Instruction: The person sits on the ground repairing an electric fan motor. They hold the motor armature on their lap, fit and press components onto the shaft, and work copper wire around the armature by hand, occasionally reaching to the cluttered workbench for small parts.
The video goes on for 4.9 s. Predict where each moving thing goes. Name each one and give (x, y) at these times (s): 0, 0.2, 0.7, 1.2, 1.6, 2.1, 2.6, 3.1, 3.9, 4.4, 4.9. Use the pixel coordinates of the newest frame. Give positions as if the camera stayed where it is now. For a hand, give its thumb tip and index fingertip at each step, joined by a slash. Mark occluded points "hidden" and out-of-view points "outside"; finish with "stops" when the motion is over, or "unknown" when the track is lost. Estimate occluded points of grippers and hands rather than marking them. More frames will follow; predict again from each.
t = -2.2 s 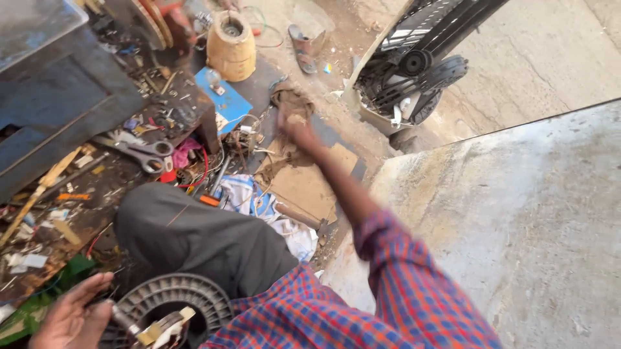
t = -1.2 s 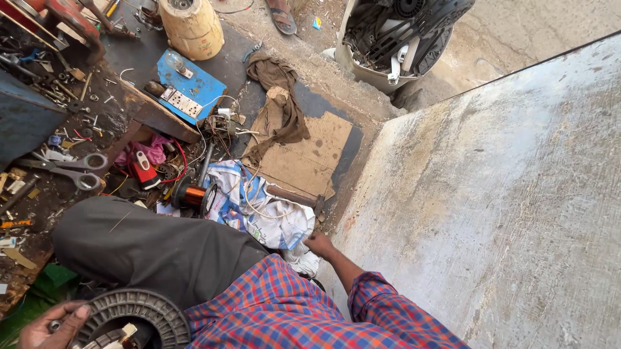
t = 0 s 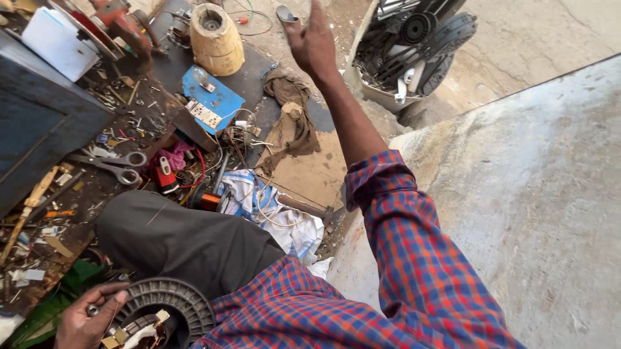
fan motor armature with steel shaft: (134, 332) (140, 330) (139, 331) (129, 338) (129, 335) (126, 338) outside outside outside stops
left hand: (129, 283)/(131, 278) (128, 285)/(131, 280) (132, 281)/(135, 277) (125, 281)/(127, 281) (123, 279)/(123, 281) (123, 279)/(123, 280) (118, 287)/(119, 280) (115, 290)/(114, 283) stops
right hand: (275, 12)/outside (260, 120)/(269, 112) (314, 276)/(317, 273) (265, 240)/(273, 221) (308, 275)/(319, 263) (297, 248)/(306, 231) (325, 206)/(348, 170) (299, 240)/(310, 227) (290, 234)/(301, 224) (296, 240)/(308, 230) (296, 238)/(307, 229)

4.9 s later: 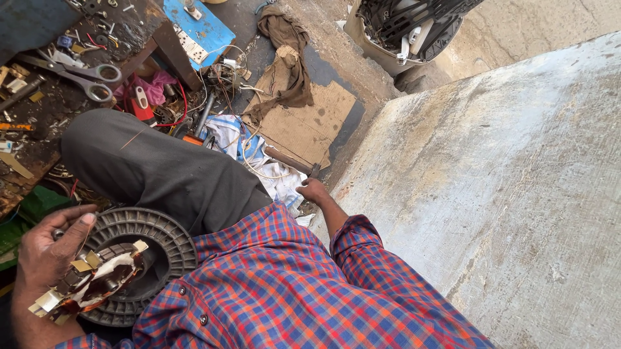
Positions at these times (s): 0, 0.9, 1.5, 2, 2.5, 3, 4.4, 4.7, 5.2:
fan motor armature with steel shaft: (91, 277) (88, 274) (92, 273) (104, 264) (108, 263) (109, 263) (107, 265) (103, 274) (80, 287)
thin copper wire: (132, 140) (126, 141) (128, 140) (130, 138) (124, 141) (123, 145) (133, 140) (133, 142) (119, 148)
left hand: (93, 216)/(90, 210) (88, 217)/(86, 211) (68, 209)/(75, 203) (68, 209)/(67, 204) (68, 216)/(62, 211) (66, 217)/(61, 212) (85, 215)/(83, 207) (85, 219)/(82, 212) (72, 228)/(75, 223)
right hand: (286, 186)/(297, 179) (289, 187)/(300, 180) (289, 184)/(300, 176) (289, 185)/(300, 176) (280, 190)/(292, 178) (284, 194)/(295, 184) (276, 194)/(286, 183) (272, 195)/(284, 184) (280, 193)/(290, 186)

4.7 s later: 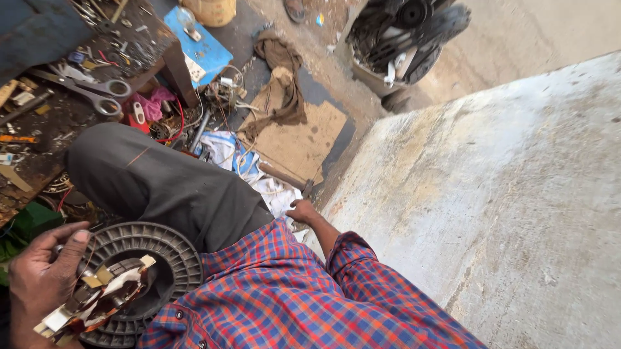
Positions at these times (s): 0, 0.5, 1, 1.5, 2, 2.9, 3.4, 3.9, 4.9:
fan motor armature with steel shaft: (100, 294) (75, 309) (65, 312) (70, 311) (78, 309) (102, 286) (126, 272) (123, 276) (116, 287)
thin copper wire: (137, 157) (121, 164) (112, 165) (115, 165) (122, 163) (131, 161) (145, 170) (158, 178) hidden
left hand: (85, 235)/(80, 229) (69, 246)/(71, 241) (64, 244)/(67, 238) (69, 241)/(70, 237) (73, 241)/(74, 237) (82, 226)/(84, 223) (94, 227)/(93, 222) (106, 223)/(99, 220) (98, 219)/(98, 212)
right hand: (272, 211)/(282, 200) (279, 209)/(288, 202) (284, 205)/(293, 201) (284, 205)/(293, 201) (285, 207)/(295, 202) (236, 72)/(248, 24) outside outside (284, 197)/(304, 172)

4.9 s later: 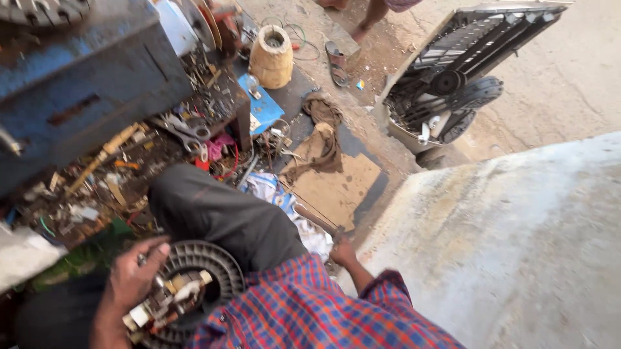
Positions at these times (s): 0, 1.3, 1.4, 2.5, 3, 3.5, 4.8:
fan motor armature with steel shaft: (170, 303) (179, 289) (160, 299) (190, 283) (167, 294) (167, 293) (159, 296)
thin copper wire: hidden (189, 209) (167, 267) (180, 256) (180, 299) (181, 280) (180, 296)
left hand: (169, 240)/(168, 235) (170, 304)/(163, 301) (158, 304)/(148, 297) (169, 252)/(166, 254) (197, 297)/(183, 286) (179, 296)/(176, 303) (188, 312)/(178, 307)
right hand: (320, 241)/(340, 219) (190, 263)/(175, 263) (185, 255)/(180, 252) (193, 251)/(189, 246) (201, 306)/(193, 299) (190, 264)/(184, 255) (199, 302)/(188, 299)

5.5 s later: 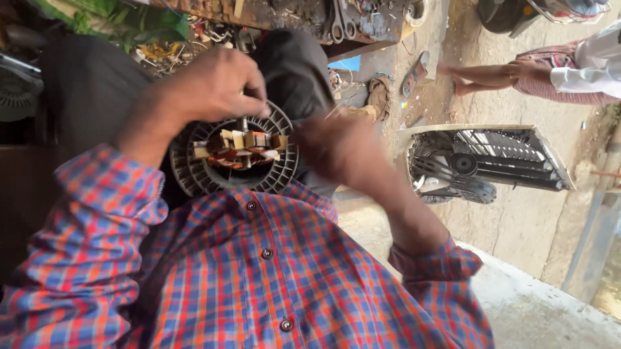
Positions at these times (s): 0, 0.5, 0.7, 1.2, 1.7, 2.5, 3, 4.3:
thin copper wire: (286, 134) (255, 131) (257, 140) (263, 165) hidden hidden (245, 124) (300, 101)
left hand: (264, 118)/(256, 106) (244, 162)/(241, 160) (275, 110)/(261, 99) (251, 180)/(254, 170) (277, 109)/(268, 95) (275, 111)/(263, 101) (240, 173)/(238, 174) (270, 95)/(260, 85)
right hand: (306, 144)/(304, 137) (268, 87)/(267, 82) (320, 52)/(321, 49) (283, 176)/(279, 168) (305, 109)/(310, 104) (312, 86)/(315, 84) (258, 98)/(257, 90) (330, 80)/(336, 78)

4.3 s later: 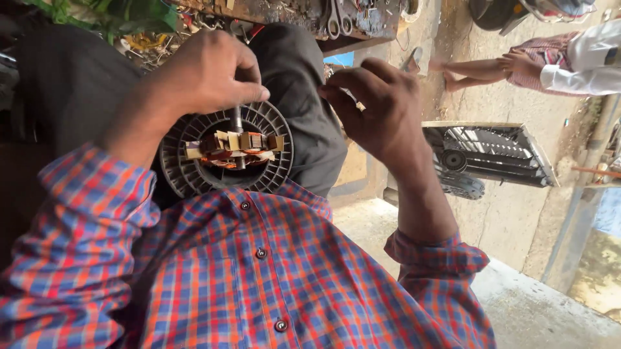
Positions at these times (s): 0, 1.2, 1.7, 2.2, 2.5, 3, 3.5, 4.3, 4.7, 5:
fan motor armature with steel shaft: (236, 146) (236, 149) (243, 153) (226, 152) (234, 152) (225, 155) (207, 157) (202, 159) (180, 171) (180, 182)
thin copper wire: (296, 102) (260, 175) (254, 150) (249, 126) (245, 112) hidden hidden (215, 99) (219, 95) (218, 89)
left hand: (264, 94)/(253, 83) (247, 181)/(253, 167) (267, 123)/(248, 112) (251, 193)/(252, 180) (224, 176)/(215, 164) (241, 183)/(252, 160) (212, 173)/(223, 149) (205, 174)/(194, 161) (158, 110)/(154, 105) (173, 113)/(167, 114)
right hand: (328, 80)/(334, 78) (285, 210)/(266, 197) (307, 57)/(316, 56) (274, 170)/(263, 158) (250, 83)/(253, 78) (235, 97)/(239, 89) (223, 96)/(226, 83) (225, 98)/(226, 86) (221, 102)/(224, 87) (225, 107)/(226, 89)

